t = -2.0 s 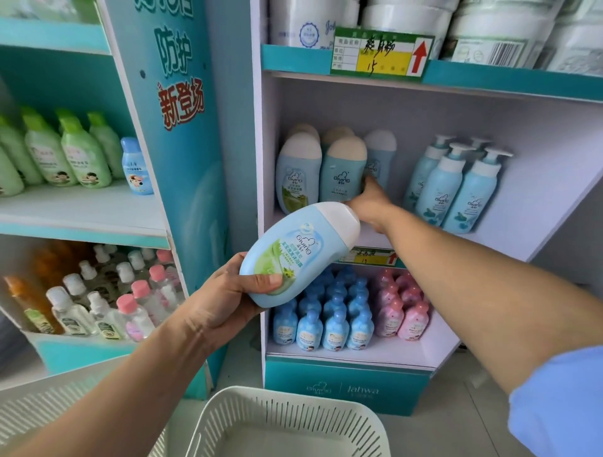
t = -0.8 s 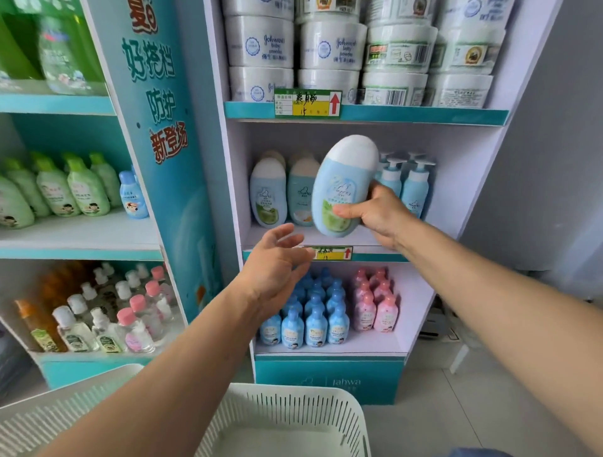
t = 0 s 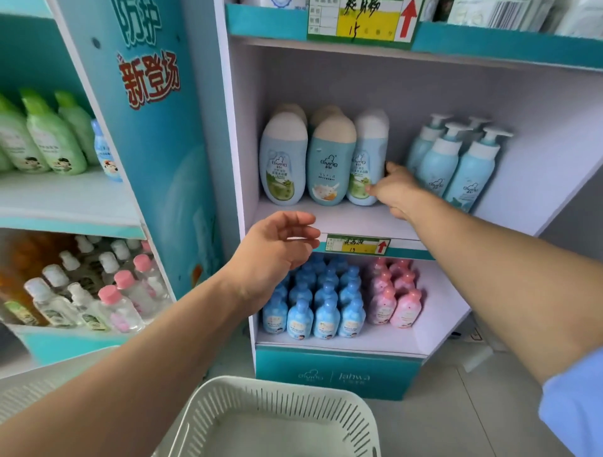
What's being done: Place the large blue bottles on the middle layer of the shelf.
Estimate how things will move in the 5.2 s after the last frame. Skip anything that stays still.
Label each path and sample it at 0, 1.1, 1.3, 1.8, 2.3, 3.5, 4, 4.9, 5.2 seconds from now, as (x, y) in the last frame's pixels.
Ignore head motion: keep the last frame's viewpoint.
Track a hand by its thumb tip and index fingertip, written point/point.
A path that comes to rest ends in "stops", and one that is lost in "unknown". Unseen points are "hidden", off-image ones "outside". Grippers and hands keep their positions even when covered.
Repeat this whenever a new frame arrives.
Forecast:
large light-blue bottle with white cap and green label: (367, 158) (393, 131) stops
large light-blue bottle with white cap and green label: hidden outside outside outside outside outside outside (239, 425) (217, 414)
large teal-blue bottle with cream cap: hidden outside outside outside outside outside outside (389, 382) (411, 393)
left hand: (306, 253)/(317, 224) (307, 417)/(313, 393) (292, 445)/(297, 425) outside/(280, 456) outside outside outside/(275, 436) (216, 396)/(215, 393) (197, 386)/(193, 382)
right hand: (363, 190)/(370, 171) (320, 384)/(316, 379) (301, 421)/(300, 413) (304, 455)/(304, 444) outside/(310, 456) outside outside/(321, 451) (429, 370)/(375, 376) (502, 438)/(363, 354)

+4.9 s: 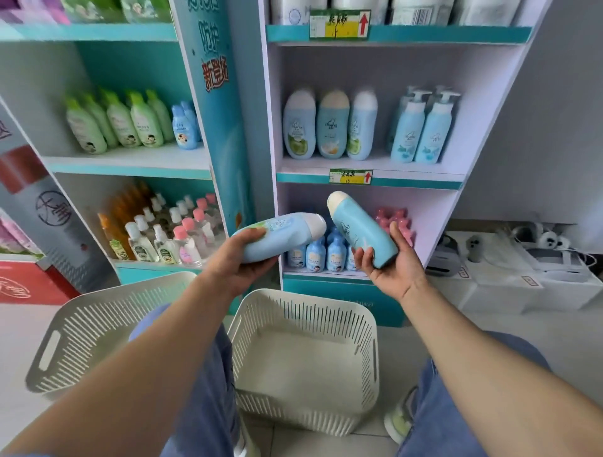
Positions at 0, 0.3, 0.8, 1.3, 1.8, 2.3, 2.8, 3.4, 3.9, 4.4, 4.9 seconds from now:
large light-blue bottle with white cap and green label: (280, 236) (271, 217) (280, 191) (283, 158) (277, 117) (288, 112) (342, 102) (389, 115) (365, 136) stops
large teal-blue bottle with cream cap: (361, 229) (361, 205) (367, 200) (356, 131) (333, 132) (330, 133) (331, 127) (332, 119) stops
left hand: (267, 232)/(266, 232) (259, 214)/(256, 218) (271, 193)/(278, 200) (284, 172)/(285, 170) (284, 137)/(283, 126) (293, 132)/(296, 119) (351, 123)/(347, 106) (338, 128)/(331, 114) (334, 141)/(334, 124) (340, 124)/(326, 91) (337, 127)/(336, 94)
right hand: (383, 220)/(357, 237) (393, 204)/(345, 212) (351, 207)/(348, 203) (336, 148)/(350, 133) (321, 148)/(336, 132) (342, 145)/(349, 129) (359, 100)/(345, 115) (380, 131)/(392, 114) (361, 148)/(371, 132) (376, 108)/(390, 90) (373, 124)/(367, 97)

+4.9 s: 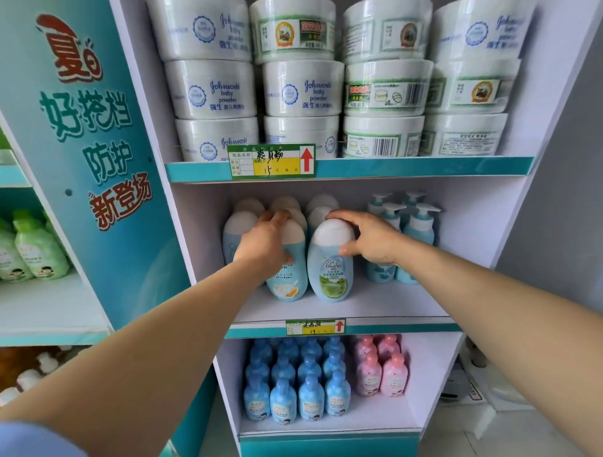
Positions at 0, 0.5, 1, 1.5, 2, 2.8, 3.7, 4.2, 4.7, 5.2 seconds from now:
left hand: (291, 258)/(287, 216) (299, 208)/(293, 209) (301, 217)/(298, 209) (310, 233)/(288, 207) (297, 246)/(292, 214) (239, 238)/(245, 203) (250, 231)/(248, 203) (245, 227)/(240, 203) (286, 253)/(268, 232) (285, 254)/(269, 234)
right hand: (338, 254)/(326, 217) (315, 215)/(324, 215) (329, 217)/(325, 208) (323, 213)/(337, 198) (329, 245)/(328, 222) (322, 222)/(333, 197) (326, 248)/(320, 216) (327, 251)/(332, 205) (331, 221)/(351, 224) (346, 220)/(338, 221)

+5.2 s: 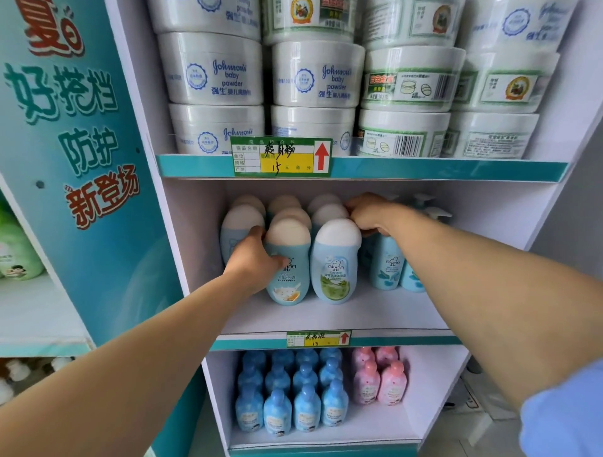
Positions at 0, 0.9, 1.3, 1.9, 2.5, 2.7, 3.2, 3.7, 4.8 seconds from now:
left hand: (287, 258)/(268, 236) (400, 262)/(381, 243) (395, 257)/(367, 234) (397, 255)/(378, 239) (401, 265)/(375, 245) (408, 278)/(384, 256) (403, 319)/(385, 293) (321, 311)/(306, 289) (263, 427)/(260, 407)
right hand: (350, 222)/(341, 223) (425, 228)/(433, 220) (430, 219)/(429, 199) (421, 231)/(417, 203) (444, 230)/(445, 199) (441, 251)/(435, 235) (439, 311)/(433, 297) (374, 308)/(375, 297) (319, 406)/(316, 400)

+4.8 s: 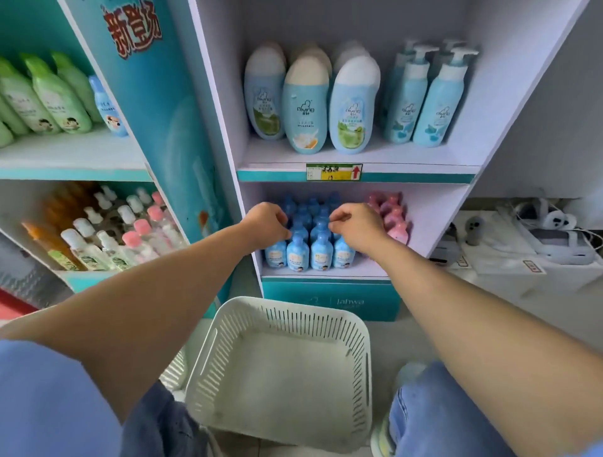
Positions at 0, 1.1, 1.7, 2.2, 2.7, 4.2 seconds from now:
left hand: (288, 233)/(285, 225) (292, 204)/(291, 195) (281, 200)/(277, 193) (278, 193)/(280, 190) (282, 190)/(286, 183) (321, 207)/(321, 201)
right hand: (331, 225)/(329, 222) (319, 205)/(321, 198) (313, 200)/(312, 193) (306, 198)/(299, 190) (326, 190)/(321, 183) (336, 214)/(341, 210)

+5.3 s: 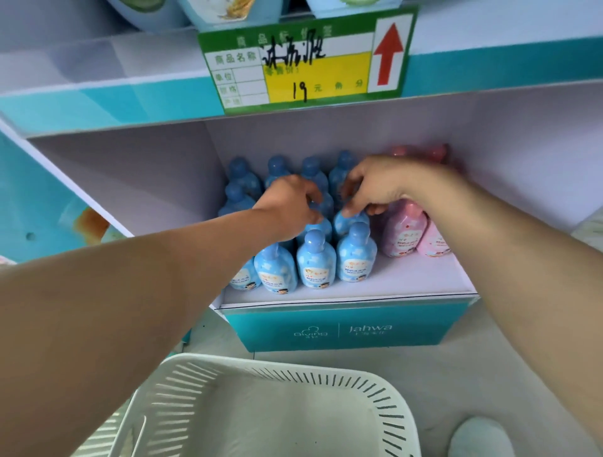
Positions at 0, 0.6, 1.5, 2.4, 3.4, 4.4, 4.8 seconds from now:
small blue bottle with round cap: (356, 253) (356, 253) (357, 231) (351, 240) (351, 240) (351, 240) hidden
small blue bottle with round cap: (350, 221) (350, 201) (346, 198) hidden hidden hidden hidden
left hand: (322, 211)/(320, 197) (317, 211)/(318, 195) (323, 242)/(325, 225) (275, 250)/(277, 228) (270, 241)/(275, 231) (234, 251)/(227, 238) (231, 231)/(230, 224)
right hand: (344, 215)/(347, 204) (345, 182)/(346, 159) (355, 209)/(350, 197) (304, 254)/(307, 235) (310, 256)/(313, 239) (268, 208)/(270, 197) (273, 214)/(271, 204)

